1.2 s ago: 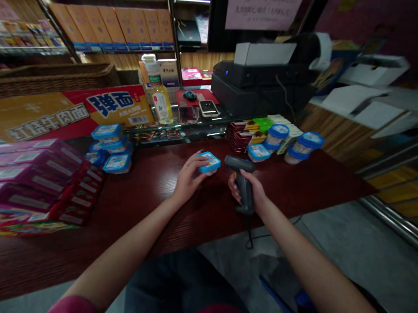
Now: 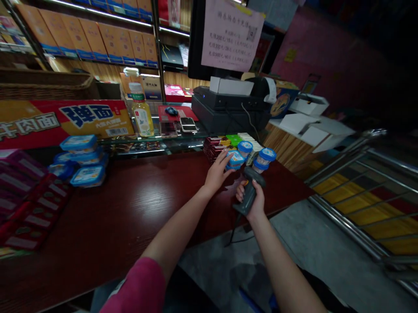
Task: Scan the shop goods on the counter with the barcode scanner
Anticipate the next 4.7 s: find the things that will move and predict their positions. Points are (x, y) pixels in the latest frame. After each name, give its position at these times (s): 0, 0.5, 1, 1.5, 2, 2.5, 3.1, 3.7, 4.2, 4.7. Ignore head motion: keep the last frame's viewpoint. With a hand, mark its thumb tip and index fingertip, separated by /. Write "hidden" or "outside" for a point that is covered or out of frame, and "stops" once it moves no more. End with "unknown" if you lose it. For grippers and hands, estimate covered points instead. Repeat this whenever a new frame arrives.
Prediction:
dark handheld barcode scanner: (250, 190) (189, 193) (160, 188) (157, 190) (155, 191) (156, 191) (204, 190) (260, 192) (257, 191) (246, 195)
rectangular tub with blue lid: (88, 177) (88, 177) (93, 176) (118, 175) (124, 176) (122, 181) (162, 185) (217, 171) (219, 166) (219, 167)
left hand: (233, 169)/(235, 155) (124, 186)/(124, 167) (106, 182)/(99, 174) (130, 183)/(120, 171) (117, 175)/(124, 171) (115, 183)/(121, 174) (165, 189)/(164, 176) (219, 181)/(220, 165) (221, 174)/(221, 166) (186, 182)/(190, 171)
right hand: (253, 179)/(246, 185) (187, 182)/(183, 192) (156, 176)/(152, 187) (151, 178)/(148, 190) (150, 179)/(150, 195) (152, 179)/(151, 195) (200, 179)/(196, 191) (264, 179)/(256, 185) (257, 179)/(250, 186) (246, 182)/(241, 189)

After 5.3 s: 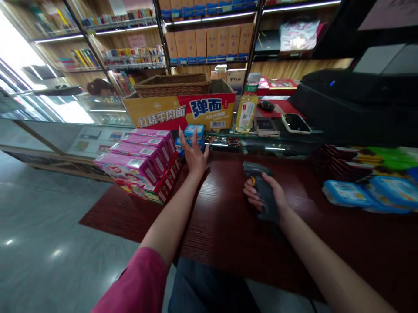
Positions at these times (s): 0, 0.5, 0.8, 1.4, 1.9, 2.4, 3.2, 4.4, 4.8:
dark handheld barcode scanner: (263, 189) (260, 186) (274, 184) (269, 185) (324, 220) outside outside (265, 183) (266, 189)
rectangular tub with blue lid: (195, 132) (203, 133) (237, 166) (233, 160) (255, 171) outside outside stops
rectangular tub with blue lid: (199, 142) (199, 142) (199, 142) (199, 142) (199, 142) (199, 142) (199, 142) (217, 152) (230, 162)
left hand: (207, 145)/(196, 131) (210, 144)/(201, 137) (234, 165)/(234, 159) (225, 158)/(232, 155) (260, 182)/(253, 162) outside (321, 205)/(345, 195) (207, 147)/(214, 146) (222, 156)/(225, 152)
right hand: (261, 174)/(253, 184) (259, 171)/(249, 183) (275, 170)/(267, 182) (269, 170)/(262, 188) (320, 201)/(303, 214) outside outside/(401, 250) (262, 172)/(254, 182) (262, 175)/(255, 189)

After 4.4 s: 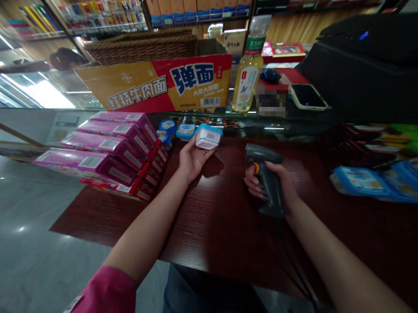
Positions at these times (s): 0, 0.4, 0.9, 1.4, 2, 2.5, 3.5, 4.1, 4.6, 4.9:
dark handheld barcode scanner: (268, 177) (268, 185) (290, 190) outside outside (351, 217) (257, 174) (258, 180) (278, 188) (360, 242)
rectangular tub with blue lid: (208, 137) (225, 149) (230, 153) (376, 171) (374, 173) stops
rectangular tub with blue lid: (186, 132) (186, 132) (186, 132) (186, 132) (186, 132) (186, 132) (199, 137) (212, 146) (214, 152) (269, 163)
left hand: (196, 133)/(205, 131) (215, 143)/(219, 137) (229, 154)/(222, 146) (386, 193)/(367, 172) (364, 190)/(390, 176) (216, 150)/(214, 131) (196, 134)/(196, 135) (203, 140)/(212, 136) (218, 154)/(213, 146) (274, 173)/(268, 159)
right hand: (265, 163)/(253, 175) (264, 168)/(254, 184) (290, 173)/(277, 189) outside/(417, 254) outside (358, 198)/(341, 211) (257, 156)/(248, 170) (254, 162)/(248, 181) (276, 168)/(263, 183) (357, 219)/(327, 226)

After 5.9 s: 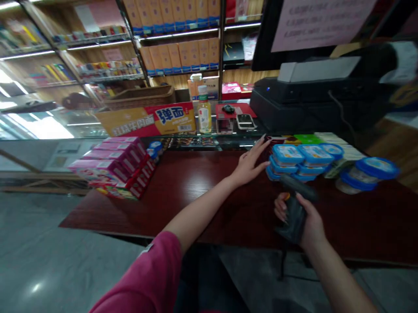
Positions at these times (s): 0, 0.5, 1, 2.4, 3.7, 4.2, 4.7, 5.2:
dark handheld barcode scanner: (295, 210) (238, 185) (221, 176) (216, 178) (382, 233) (373, 233) (232, 187) (220, 180)
round cup with blue lid: (156, 146) (156, 146) (155, 148) (198, 158) (334, 189) (324, 182) stops
left hand: (268, 164)/(270, 143) (173, 157)/(165, 142) (163, 150)/(161, 142) (195, 160)/(198, 152) (330, 198)/(341, 192) (317, 202)/(331, 195) (170, 157)/(163, 144) (173, 157)/(171, 144)
right hand: (292, 195)/(285, 200) (236, 171)/(232, 178) (218, 163)/(214, 172) (208, 169)/(209, 180) (399, 221)/(372, 221) (378, 217)/(357, 221) (225, 175)/(222, 187) (216, 169)/(213, 180)

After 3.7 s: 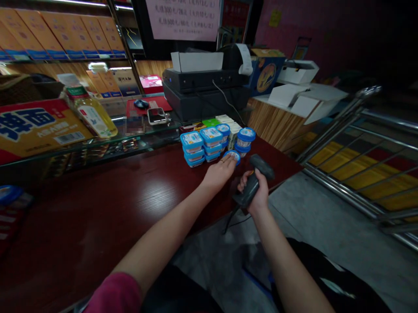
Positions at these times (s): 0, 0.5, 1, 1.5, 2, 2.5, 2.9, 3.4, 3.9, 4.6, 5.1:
dark handheld barcode scanner: (253, 181) (247, 184) (144, 194) (126, 193) (127, 193) (132, 187) (131, 188) (131, 189) (129, 189) (126, 191) (123, 193)
round cup with blue lid: (10, 197) (10, 197) (8, 195) (7, 193) (62, 181) (92, 179) (76, 179) (81, 179) (79, 180) (86, 178) (88, 179)
left hand: (230, 167)/(236, 160) (222, 174)/(230, 165) (54, 187)/(29, 173) (62, 184)/(49, 167) (71, 179)/(64, 169) (95, 178)/(102, 168) (78, 173)/(93, 169) (81, 173)/(102, 169) (89, 174)/(103, 172) (82, 172)/(103, 168) (94, 174)/(106, 172)
right hand: (256, 169)/(249, 175) (246, 172)/(240, 179) (132, 185)/(135, 199) (119, 181)/(121, 195) (119, 181)/(119, 196) (124, 174)/(125, 187) (124, 176)/(123, 190) (124, 177)/(122, 192) (122, 177)/(119, 192) (118, 179)/(117, 194) (114, 184)/(118, 197)

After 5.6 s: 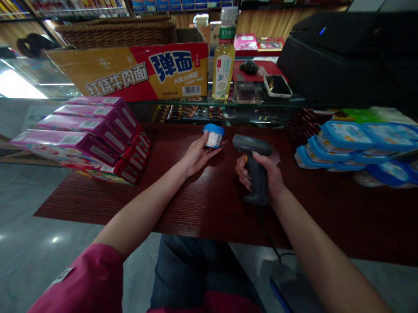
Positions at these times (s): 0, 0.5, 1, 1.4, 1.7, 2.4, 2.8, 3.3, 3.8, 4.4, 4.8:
dark handheld barcode scanner: (256, 168) (337, 211) outside outside outside (285, 206) (219, 189) (220, 191) (235, 194) (266, 206) (275, 202)
round cup with blue lid: (213, 136) (246, 162) outside outside outside outside stops
pink snack box: (59, 148) (59, 148) (59, 148) (59, 148) (59, 148) (59, 148) (59, 148) (83, 153) (125, 177) (206, 166) (215, 160)
left hand: (209, 132)/(216, 134) (254, 174)/(248, 150) outside outside outside (180, 184)/(186, 173) (78, 166)/(33, 132) (79, 166)/(38, 149) (96, 195)/(60, 182) (186, 174)/(190, 163) (198, 169)/(197, 156)
right hand: (252, 152)/(243, 167) (334, 192)/(310, 198) outside outside outside (278, 188)/(267, 199) (212, 173)/(206, 185) (215, 175)/(211, 183) (231, 176)/(226, 187) (261, 191)/(253, 202) (273, 186)/(259, 194)

